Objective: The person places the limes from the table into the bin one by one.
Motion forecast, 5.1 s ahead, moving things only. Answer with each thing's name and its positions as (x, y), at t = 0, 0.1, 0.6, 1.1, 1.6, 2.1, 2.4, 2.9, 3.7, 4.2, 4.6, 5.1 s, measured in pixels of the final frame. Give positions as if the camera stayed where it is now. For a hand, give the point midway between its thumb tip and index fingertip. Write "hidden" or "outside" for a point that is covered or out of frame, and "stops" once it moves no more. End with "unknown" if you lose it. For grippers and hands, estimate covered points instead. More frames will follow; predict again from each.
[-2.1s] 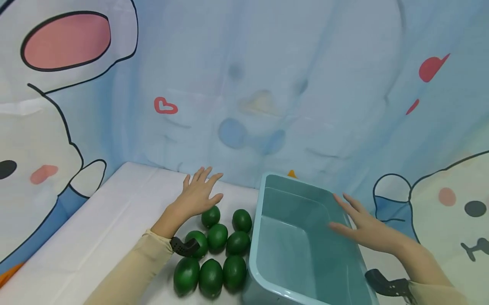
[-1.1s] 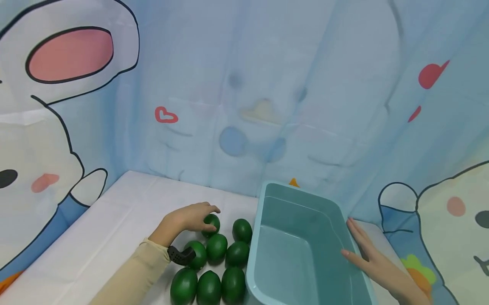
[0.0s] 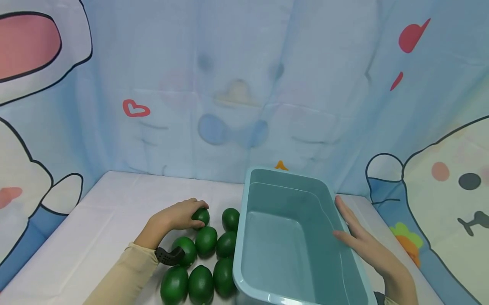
green lime: (201, 218) (201, 218) (200, 218) (198, 216) (197, 203) (201, 188) (204, 182) (213, 187) (232, 203) (237, 205) stops
left hand: (222, 214) (221, 214) (220, 213) (219, 213) (218, 200) (223, 187) (226, 182) (235, 187) (252, 203) (249, 208) (250, 211) (252, 211)

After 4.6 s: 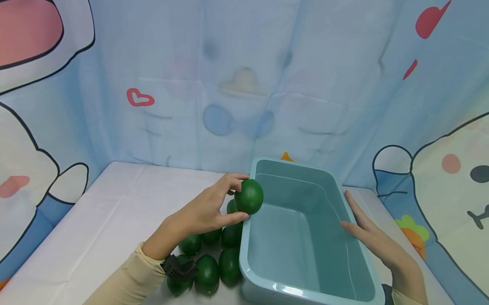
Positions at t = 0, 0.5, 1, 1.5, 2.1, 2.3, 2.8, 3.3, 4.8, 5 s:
green lime: (249, 197) (250, 197) (255, 196) (301, 243) stops
left hand: (257, 203) (258, 203) (261, 202) (258, 196) (244, 179) (244, 184) (252, 203) (251, 205) (247, 207) (246, 206)

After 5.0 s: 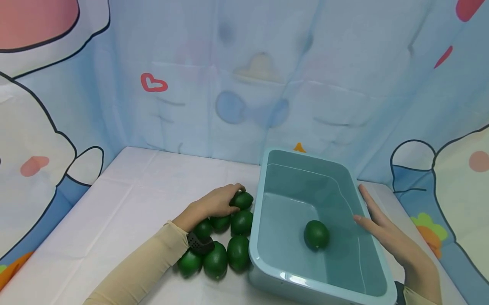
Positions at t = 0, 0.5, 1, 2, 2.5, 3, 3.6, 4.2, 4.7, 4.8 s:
green lime: (242, 201) (239, 195) (238, 188) (235, 176) (238, 173) (242, 172) (254, 175) (263, 176) (273, 184) (276, 187)
left hand: (256, 198) (256, 192) (256, 186) (255, 173) (258, 170) (261, 170) (264, 177) (268, 182) (279, 185) (281, 188)

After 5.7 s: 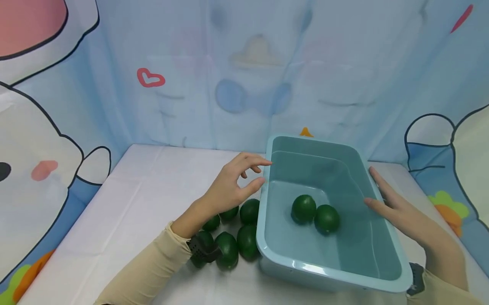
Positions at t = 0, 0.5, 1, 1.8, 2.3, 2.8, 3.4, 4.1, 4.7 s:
green lime: (229, 213) (229, 213) (229, 213) (230, 207) (230, 208) (229, 205) (232, 191) (237, 170) (238, 162)
left hand: (279, 171) (266, 162) (250, 192) (247, 205) (247, 205) (247, 202) (250, 188) (255, 169) (255, 163)

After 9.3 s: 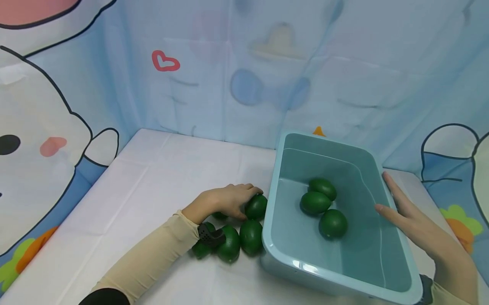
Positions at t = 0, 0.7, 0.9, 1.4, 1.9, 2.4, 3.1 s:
green lime: (256, 207) (255, 205) (254, 201) (254, 192) (256, 176) (253, 160) (260, 155)
left hand: (269, 203) (268, 203) (268, 199) (271, 191) (272, 179) (272, 165) (277, 162)

